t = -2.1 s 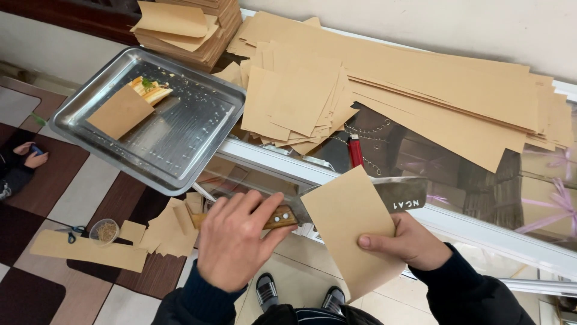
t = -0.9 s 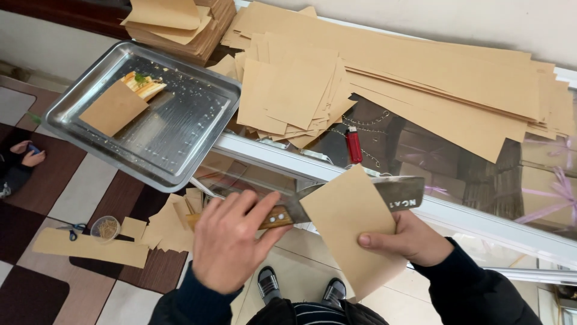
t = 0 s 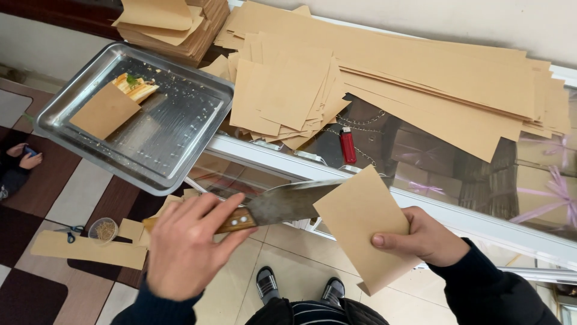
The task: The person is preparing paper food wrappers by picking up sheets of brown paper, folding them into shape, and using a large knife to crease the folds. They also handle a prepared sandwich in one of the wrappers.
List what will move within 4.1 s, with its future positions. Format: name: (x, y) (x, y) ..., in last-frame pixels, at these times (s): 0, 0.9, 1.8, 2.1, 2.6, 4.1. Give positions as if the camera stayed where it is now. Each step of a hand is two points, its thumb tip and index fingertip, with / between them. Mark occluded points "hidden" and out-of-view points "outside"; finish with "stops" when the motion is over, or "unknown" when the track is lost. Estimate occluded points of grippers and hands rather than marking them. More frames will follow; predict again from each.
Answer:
large knife with wooden handle: (275, 207) (296, 206) (265, 178) (252, 127) (275, 106) (292, 113)
folded brown paper sheet: (367, 227) (356, 234) (336, 234) (392, 222) (431, 166) (356, 107)
sandwich in brown paper wrapper: (113, 106) (113, 106) (113, 106) (113, 106) (113, 106) (130, 112)
left hand: (255, 231)/(241, 199) (277, 228)/(265, 197) (243, 200)/(230, 169) (233, 157)/(218, 132) (264, 131)/(252, 116) (131, 100)/(115, 91)
right hand: (375, 243)/(367, 242) (364, 248)/(355, 245) (343, 247)/(334, 245) (401, 238)/(394, 227) (425, 150)/(430, 150) (323, 125)/(341, 108)

